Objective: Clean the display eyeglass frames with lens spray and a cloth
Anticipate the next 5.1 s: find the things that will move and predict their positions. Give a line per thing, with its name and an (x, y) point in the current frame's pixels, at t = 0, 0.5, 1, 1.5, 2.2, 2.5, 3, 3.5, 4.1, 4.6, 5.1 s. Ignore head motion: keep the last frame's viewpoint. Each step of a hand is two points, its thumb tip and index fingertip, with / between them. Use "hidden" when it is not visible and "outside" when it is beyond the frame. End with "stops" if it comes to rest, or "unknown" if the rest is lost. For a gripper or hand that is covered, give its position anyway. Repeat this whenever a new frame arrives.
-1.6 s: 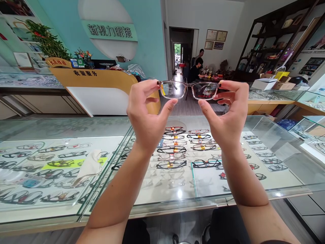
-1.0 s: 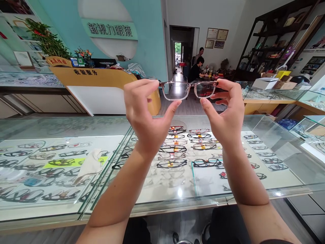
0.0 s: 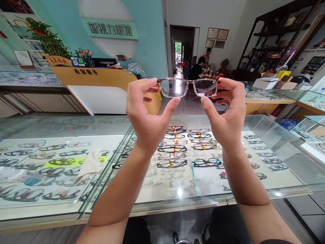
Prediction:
clear-framed eyeglasses: (188, 87) (191, 88) (192, 88) (188, 90) (188, 89) (187, 89) (184, 89) (186, 89) (184, 89) (185, 95) (179, 122)
left hand: (180, 102)/(158, 80) (179, 100)/(163, 84) (179, 99)/(165, 86) (182, 103)/(159, 87) (181, 106)/(157, 85) (174, 103)/(153, 83) (173, 101)/(154, 83) (179, 104)/(157, 84) (180, 104)/(155, 83) (178, 103)/(149, 81) (175, 127)/(157, 114)
right hand: (204, 102)/(217, 80) (202, 101)/(220, 84) (202, 101)/(220, 84) (203, 101)/(212, 83) (201, 100)/(214, 79) (200, 102)/(216, 80) (197, 102)/(212, 83) (198, 102)/(209, 83) (197, 102)/(210, 82) (198, 109)/(216, 86) (193, 132)/(202, 116)

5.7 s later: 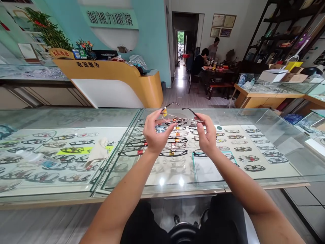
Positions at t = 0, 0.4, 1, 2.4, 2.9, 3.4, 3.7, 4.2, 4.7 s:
clear-framed eyeglasses: (181, 120) (180, 120) (181, 121) (184, 123) (184, 121) (209, 131) (204, 141) (204, 144) (204, 144)
left hand: (176, 124)/(161, 112) (179, 125)/(165, 113) (179, 126)/(169, 114) (187, 131)/(188, 131) (186, 130)/(184, 131) (202, 134)/(202, 135) (206, 142)/(206, 143) (204, 140)/(204, 138) (205, 138)/(205, 137)
right hand: (198, 125)/(194, 116) (200, 128)/(192, 118) (197, 126)/(193, 121) (188, 127)/(188, 129) (187, 130)/(183, 132) (238, 101)/(231, 113) (234, 102)/(225, 113) (233, 100)/(226, 112) (232, 99)/(228, 113)

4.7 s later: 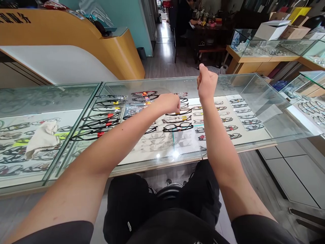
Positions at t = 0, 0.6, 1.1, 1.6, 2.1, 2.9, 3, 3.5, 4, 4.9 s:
dark red-framed eyeglasses: (179, 111) (136, 88) (138, 96) (137, 95) (145, 98) (130, 93) (123, 89) (125, 93) (143, 100) (156, 85)
left hand: (178, 113)/(178, 112) (137, 92)/(136, 94) (133, 100)/(137, 101) (130, 97)/(135, 100) (139, 102)/(142, 104) (124, 93)/(128, 97) (117, 90)/(123, 94) (121, 94)/(126, 97) (121, 109)/(128, 102) outside
right hand: (200, 56)/(199, 80) (156, 77)/(169, 92) (137, 107)/(146, 109) (166, 83)/(167, 82) (157, 103)/(142, 96) (155, 101)/(157, 99) (154, 102)/(155, 100) (144, 109)/(145, 100) (143, 112)/(142, 106) (151, 103)/(152, 100)

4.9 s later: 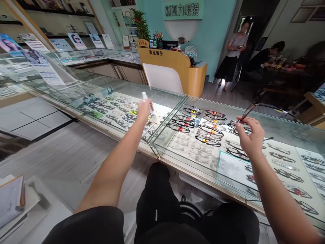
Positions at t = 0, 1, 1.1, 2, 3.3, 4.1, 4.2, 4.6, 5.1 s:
dark red-framed eyeglasses: (246, 113) (230, 123) (230, 123) (241, 118) (245, 118) stops
small lens spray bottle: (147, 104) (220, 120) (220, 120) (224, 125) (130, 102) (137, 107) stops
beige cleaning cloth: (155, 117) (155, 117) (155, 117) (155, 117) (155, 117) (157, 113) (156, 113) (196, 108) (223, 118)
left hand: (152, 97)/(150, 102) (227, 111)/(215, 126) (227, 111)/(215, 126) (233, 121)/(217, 132) (139, 107)/(132, 107) (166, 112)/(156, 113) (163, 112)/(155, 113) (200, 106)/(196, 109) (231, 119)/(224, 122)
right hand: (237, 124)/(237, 122) (231, 126)/(223, 129) (231, 126)/(223, 129) (243, 120)/(232, 121) (248, 121)/(236, 121) stops

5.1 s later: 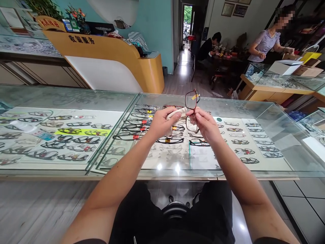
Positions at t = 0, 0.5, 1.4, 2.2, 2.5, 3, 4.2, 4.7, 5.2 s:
dark red-framed eyeglasses: (191, 110) (189, 112) (188, 113) (191, 111) (191, 111) (185, 117) (182, 122) (181, 120) (181, 119)
beige cleaning cloth: (176, 114) (175, 115) (175, 115) (170, 120) (170, 121) (168, 121) (170, 124) (172, 124) (174, 121)
left hand: (182, 114)/(179, 118) (180, 115)/(178, 119) (181, 115)/(178, 120) (172, 110)/(175, 104) (173, 110)/(174, 113) (172, 106)/(169, 108) (180, 116)/(178, 117) stops
right hand: (195, 113)/(187, 116) (193, 115)/(185, 118) (193, 115)/(185, 119) (196, 113)/(188, 117) (195, 113)/(188, 117) (189, 119)/(181, 122) (183, 123)/(178, 130) stops

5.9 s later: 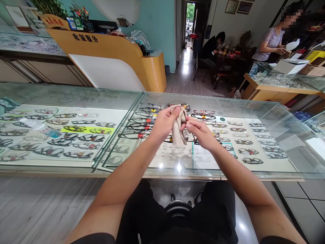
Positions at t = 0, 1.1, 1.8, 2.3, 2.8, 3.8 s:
dark red-framed eyeglasses: (185, 122) (188, 120) (186, 123) (187, 120) (188, 120) (197, 113)
beige cleaning cloth: (178, 125) (178, 122) (179, 123) (179, 120) (179, 121) (185, 130)
left hand: (183, 108)/(184, 117) (188, 116)/(187, 113) (189, 113)/(185, 118) (190, 117)/(186, 114) (189, 118)/(187, 114) (187, 111)/(191, 119)
right hand: (186, 123)/(183, 132) (189, 120)/(185, 130) (186, 123)/(184, 132) (187, 122)/(184, 131) (189, 121)/(186, 131) (200, 113)/(192, 118)

